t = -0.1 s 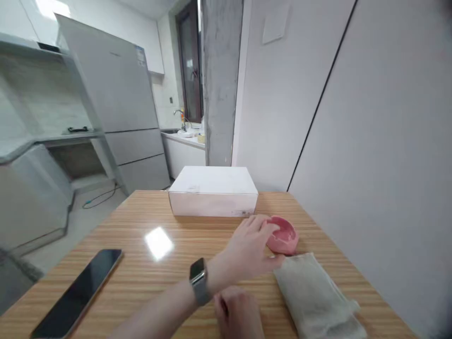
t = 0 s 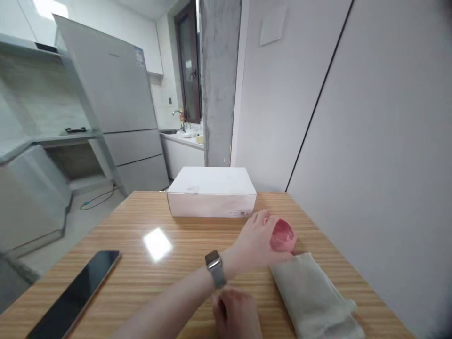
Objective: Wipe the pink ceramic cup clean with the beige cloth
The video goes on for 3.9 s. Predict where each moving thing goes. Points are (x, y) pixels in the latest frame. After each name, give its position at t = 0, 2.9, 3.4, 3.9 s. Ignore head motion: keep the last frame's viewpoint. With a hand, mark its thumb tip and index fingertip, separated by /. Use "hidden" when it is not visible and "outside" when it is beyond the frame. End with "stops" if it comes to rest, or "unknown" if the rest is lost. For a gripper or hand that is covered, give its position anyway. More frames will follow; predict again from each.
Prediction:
pink ceramic cup: (281, 236) (162, 225) stops
beige cloth: (316, 297) (241, 283) (141, 302) (122, 289)
left hand: (293, 262)/(282, 222) (210, 280)/(226, 276) (109, 300)/(119, 287) (137, 288)/(142, 272)

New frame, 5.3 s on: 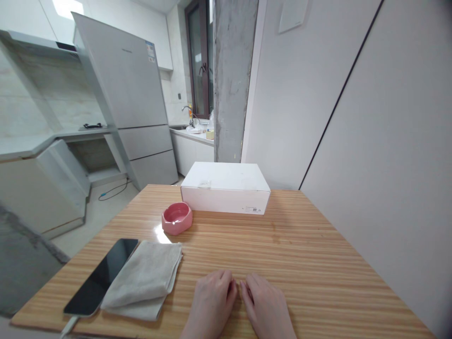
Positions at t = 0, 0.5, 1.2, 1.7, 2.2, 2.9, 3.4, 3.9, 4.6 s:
pink ceramic cup: (177, 218) (177, 218) (177, 218) (177, 218) (177, 218) (177, 218) (179, 217) (225, 218) (229, 222)
left hand: (228, 281)/(231, 291) (228, 281)/(231, 291) (231, 282)/(231, 292) (231, 282)/(231, 291) (231, 282)/(232, 292) (202, 243)/(203, 232) (188, 217)/(180, 211) (231, 220)/(227, 204) (235, 241)/(219, 205)

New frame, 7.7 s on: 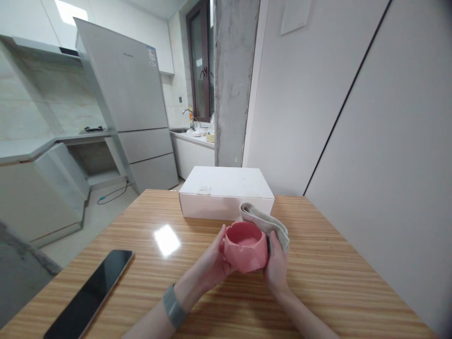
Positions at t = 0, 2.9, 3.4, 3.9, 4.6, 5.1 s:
pink ceramic cup: (246, 247) hidden (232, 248) (227, 257) (219, 271) (229, 250)
beige cloth: (267, 224) (241, 257) (250, 243) (238, 259) (236, 264) (247, 248)
right hand: (270, 230)/(262, 225) (241, 294)/(225, 264) (245, 272)/(232, 248) (239, 292)/(223, 264) (234, 298)/(218, 269) (240, 276)/(228, 253)

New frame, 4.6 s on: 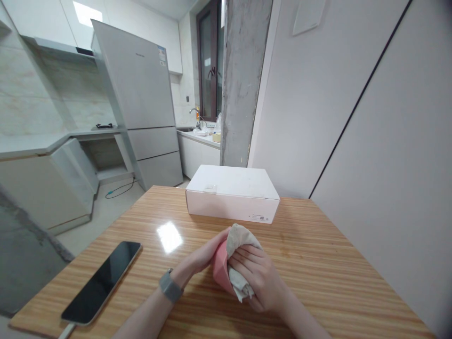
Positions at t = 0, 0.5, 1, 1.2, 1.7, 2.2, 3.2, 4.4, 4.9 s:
pink ceramic cup: (225, 266) (234, 247) (225, 274) (228, 263) (231, 258) (225, 258) (234, 250) (236, 251) (231, 260)
beige cloth: (242, 260) (253, 245) (243, 264) (245, 254) (249, 255) (241, 256) (253, 249) (255, 259) (249, 262)
left hand: (231, 229)/(240, 242) (234, 230)/(249, 234) (233, 236)/(242, 246) (235, 228)/(247, 239) (230, 224)/(245, 239) (230, 228)/(236, 233) (233, 232)/(246, 236) (232, 228)/(250, 240) (237, 231)/(248, 241)
right hand: (240, 292)/(224, 264) (246, 272)/(234, 249) (242, 296)/(227, 275) (242, 283)/(229, 260) (247, 285)/(232, 259) (236, 283)/(225, 259) (247, 276)/(236, 249) (252, 284)/(237, 261) (247, 286)/(233, 265)

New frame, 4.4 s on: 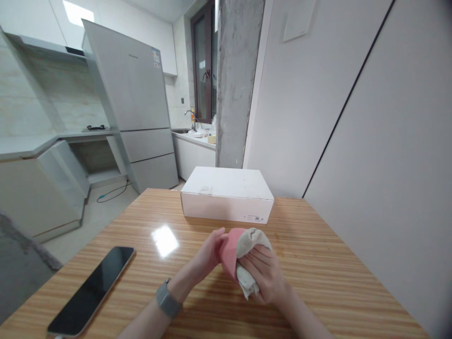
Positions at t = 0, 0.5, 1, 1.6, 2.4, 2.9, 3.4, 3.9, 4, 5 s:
pink ceramic cup: (231, 252) (226, 262) (228, 256) (223, 267) (225, 263) (239, 249) (226, 263) (236, 246) (232, 252) hidden
beige cloth: (250, 259) (244, 262) (247, 262) (242, 266) (244, 263) (256, 250) (244, 262) (255, 251) (251, 255) (251, 262)
left hand: (227, 229)/(245, 241) (232, 232)/(243, 242) (227, 228)/(243, 240) (229, 235)/(240, 238) (229, 230)/(242, 239) (235, 244)/(244, 244) (231, 234)/(242, 240) (235, 243)/(245, 239) (229, 232)/(242, 238) unknown
right hand: (247, 284)/(232, 262) (242, 287)/(228, 266) (243, 287)/(229, 263) (239, 289)/(226, 273) (241, 289)/(227, 266) (251, 273)/(239, 252) (240, 286)/(228, 268) (249, 273)/(237, 257) (245, 282)/(233, 262) (245, 284)/(233, 270)

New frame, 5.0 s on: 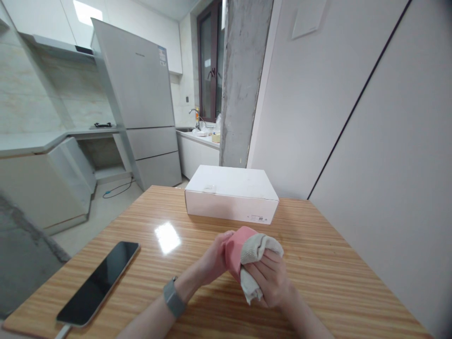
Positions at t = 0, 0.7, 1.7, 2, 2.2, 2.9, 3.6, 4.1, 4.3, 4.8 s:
pink ceramic cup: hidden (239, 247) (235, 257) (234, 259) (236, 257) (222, 263) (231, 251) (239, 250) (242, 244) (228, 267)
beige cloth: (256, 263) (257, 255) (256, 261) (254, 262) (256, 262) (239, 277) (249, 257) (257, 254) (261, 253) (250, 268)
right hand: (249, 285)/(237, 270) (249, 278)/(240, 262) (250, 285)/(237, 268) (249, 288)/(236, 271) (251, 285)/(239, 269) (236, 300)/(224, 285) (242, 281)/(232, 262) (251, 276)/(240, 259) (252, 275)/(242, 256) (246, 293)/(233, 278)

